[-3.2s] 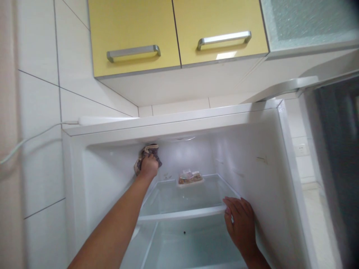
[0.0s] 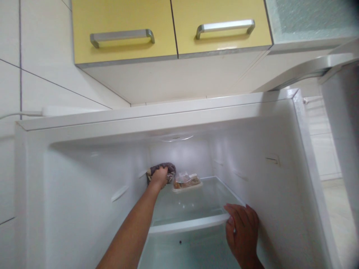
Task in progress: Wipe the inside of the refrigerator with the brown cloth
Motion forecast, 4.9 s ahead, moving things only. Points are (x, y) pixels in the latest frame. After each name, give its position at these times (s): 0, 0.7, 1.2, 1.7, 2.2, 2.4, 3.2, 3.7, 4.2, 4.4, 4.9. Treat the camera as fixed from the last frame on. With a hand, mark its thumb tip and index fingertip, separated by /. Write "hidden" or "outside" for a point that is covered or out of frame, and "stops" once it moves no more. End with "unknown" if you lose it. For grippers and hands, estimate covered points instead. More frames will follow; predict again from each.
brown patterned cloth: (162, 172) (163, 168) (165, 166) (200, 154) (181, 155) (156, 159) (206, 155) (218, 159) (249, 161) (251, 166) (229, 152)
left hand: (169, 177)/(167, 171) (165, 173)/(167, 168) (169, 163)/(161, 161) (202, 161)/(204, 154) (181, 161)/(184, 153) (161, 165)/(158, 158) (211, 165)/(208, 152) (223, 165)/(214, 149) (229, 158)/(242, 155) (218, 160)/(234, 158) (145, 233)/(146, 219)
right hand: (231, 219)/(225, 210) (232, 220)/(224, 210) (231, 219)/(224, 210) (231, 219)/(224, 210) (231, 220)/(224, 210) (231, 219)/(225, 210) (231, 219)/(223, 209) (232, 218)/(224, 208) (239, 193)/(226, 168) (230, 177)/(224, 159) (217, 161)/(213, 154)

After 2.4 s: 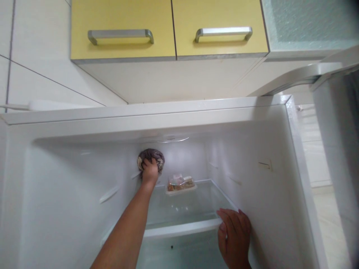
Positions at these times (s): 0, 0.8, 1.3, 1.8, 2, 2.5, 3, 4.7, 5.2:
brown patterned cloth: (151, 160) (201, 157) (213, 162) (242, 165) (244, 170) (224, 155) hidden (216, 155) (216, 164)
left hand: (156, 166)/(153, 159) (207, 167)/(204, 154) (217, 168)/(209, 151) (223, 161)/(236, 159) (211, 163)/(228, 162) (133, 237)/(136, 222) (129, 253)/(134, 230) (138, 246)/(138, 222) (130, 254)/(132, 231)
right hand: (224, 224)/(217, 214) (223, 223)/(216, 214) (224, 223)/(217, 212) (231, 197)/(219, 171) (224, 180)/(218, 162) (211, 164)/(208, 157) unknown

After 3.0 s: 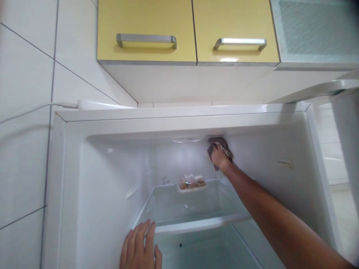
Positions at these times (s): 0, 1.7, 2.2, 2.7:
brown patterned cloth: hidden (226, 155) (226, 163) (227, 172)
left hand: (152, 247)/(156, 225) (161, 240)/(160, 217) (154, 247)/(155, 225) (152, 247)/(155, 225)

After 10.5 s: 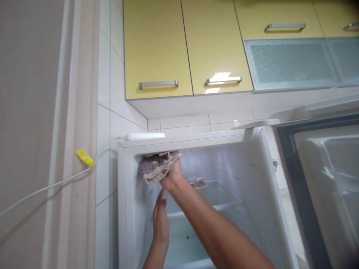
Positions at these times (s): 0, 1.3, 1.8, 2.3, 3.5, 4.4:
brown patterned cloth: (159, 165) hidden hidden (156, 156) (218, 150) (157, 159)
right hand: (158, 148)/(154, 150) (229, 212)/(225, 203) (232, 213)/(226, 202) (234, 214)/(226, 202) (231, 213)/(226, 203) (234, 216)/(227, 203)

